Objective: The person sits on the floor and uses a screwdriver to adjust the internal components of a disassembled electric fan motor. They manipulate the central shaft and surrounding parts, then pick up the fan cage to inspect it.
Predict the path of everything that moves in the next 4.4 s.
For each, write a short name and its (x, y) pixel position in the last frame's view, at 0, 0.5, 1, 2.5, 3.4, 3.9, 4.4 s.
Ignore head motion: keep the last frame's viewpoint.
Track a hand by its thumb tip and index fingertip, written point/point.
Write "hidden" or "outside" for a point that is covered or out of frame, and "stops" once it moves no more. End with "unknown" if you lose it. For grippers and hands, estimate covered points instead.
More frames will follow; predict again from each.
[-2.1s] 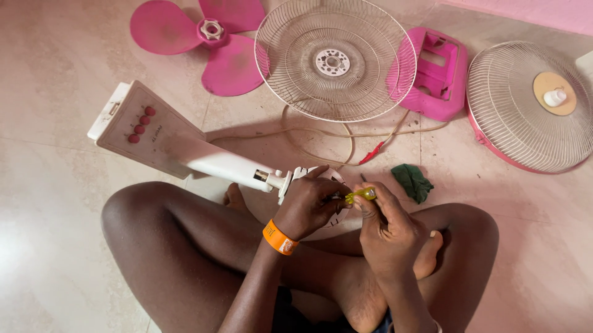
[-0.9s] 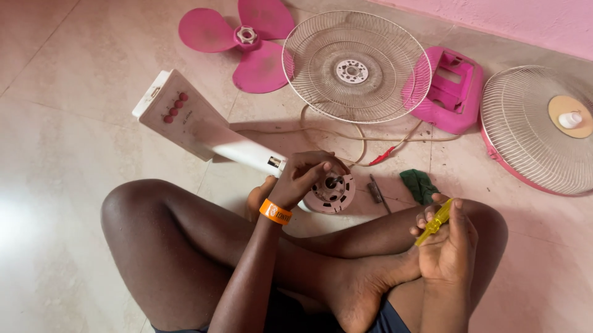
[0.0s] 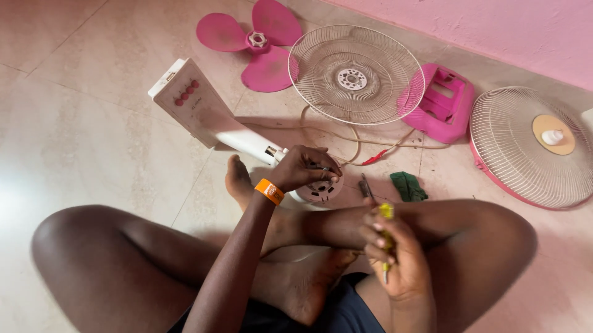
yellow screwdriver: (385, 239) (265, 232) (265, 209) (259, 278) (296, 245) (318, 226) (337, 167)
white fan stand with motor: (245, 140) (244, 146) (241, 145) (246, 145) (249, 132) (255, 128) (252, 127)
left hand: (336, 177)/(338, 174) (336, 178)/(338, 176) (331, 174)/(335, 173) (338, 174)/(341, 170) (333, 170)/(337, 169) (328, 150)/(335, 157) (313, 137)/(323, 136)
right hand: (384, 223)/(369, 208) (281, 247)/(272, 223) (269, 222)/(274, 196) (257, 293)/(271, 276) (258, 263)/(265, 257) (306, 211)/(307, 228) (322, 153)/(328, 154)

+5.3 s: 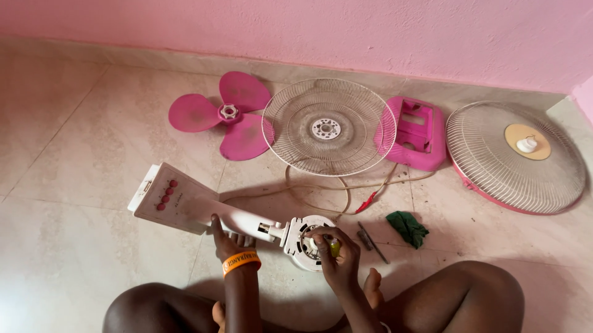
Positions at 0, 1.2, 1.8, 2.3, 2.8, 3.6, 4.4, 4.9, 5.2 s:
yellow screwdriver: (334, 248) (337, 250) (332, 250) (330, 249) (367, 247) (341, 241) (341, 257) stops
left hand: (216, 218)/(226, 223) (222, 209)/(226, 209) (220, 214)/(230, 213) (258, 227)/(270, 227) (266, 224)/(272, 224) (265, 226)/(268, 228) (261, 226)/(250, 227) (270, 227)/(234, 216) (273, 230)/(242, 210)
right hand: (317, 235)/(314, 235) (320, 240)/(313, 241) (315, 238)/(309, 238) (313, 239)/(307, 239) (368, 222)/(357, 225) (338, 244)/(343, 222) (342, 207)/(344, 199) (339, 196)/(334, 193) (333, 197)/(327, 194)

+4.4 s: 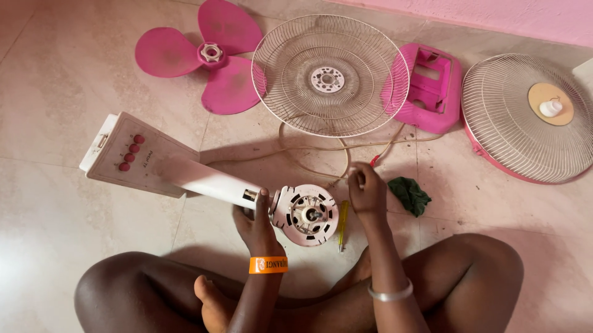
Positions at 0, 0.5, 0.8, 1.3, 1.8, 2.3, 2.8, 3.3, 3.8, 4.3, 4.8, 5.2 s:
white fan stand with motor: (216, 184) (216, 179) (217, 179) (219, 174) (209, 173) stops
white wire rear fan cage: (329, 78) (329, 78) (329, 78) (329, 78) (329, 78) (329, 78) (329, 78) (335, 84) (335, 85) (337, 83) (343, 83) (350, 83)
left hand: (261, 192)/(248, 191) (270, 193)/(229, 178) (274, 197)/(239, 173) (273, 194)/(253, 177) (279, 185)/(249, 160) (299, 124)/(281, 116) (278, 105)/(277, 111) (284, 113)/(279, 110) (283, 115)/(279, 111) (283, 116)/(279, 108) (289, 114)/(287, 112) (292, 115)/(287, 109)
right hand: (351, 173)/(354, 164) (348, 161)/(342, 156) (341, 161)/(335, 156) (324, 166)/(319, 163) (345, 157)/(342, 148) (355, 148)/(356, 143) (368, 134)/(378, 134) (365, 129)/(373, 125) (363, 131)/(375, 126) (367, 130)/(380, 125) (374, 132)/(387, 130) (384, 134)/(397, 128)

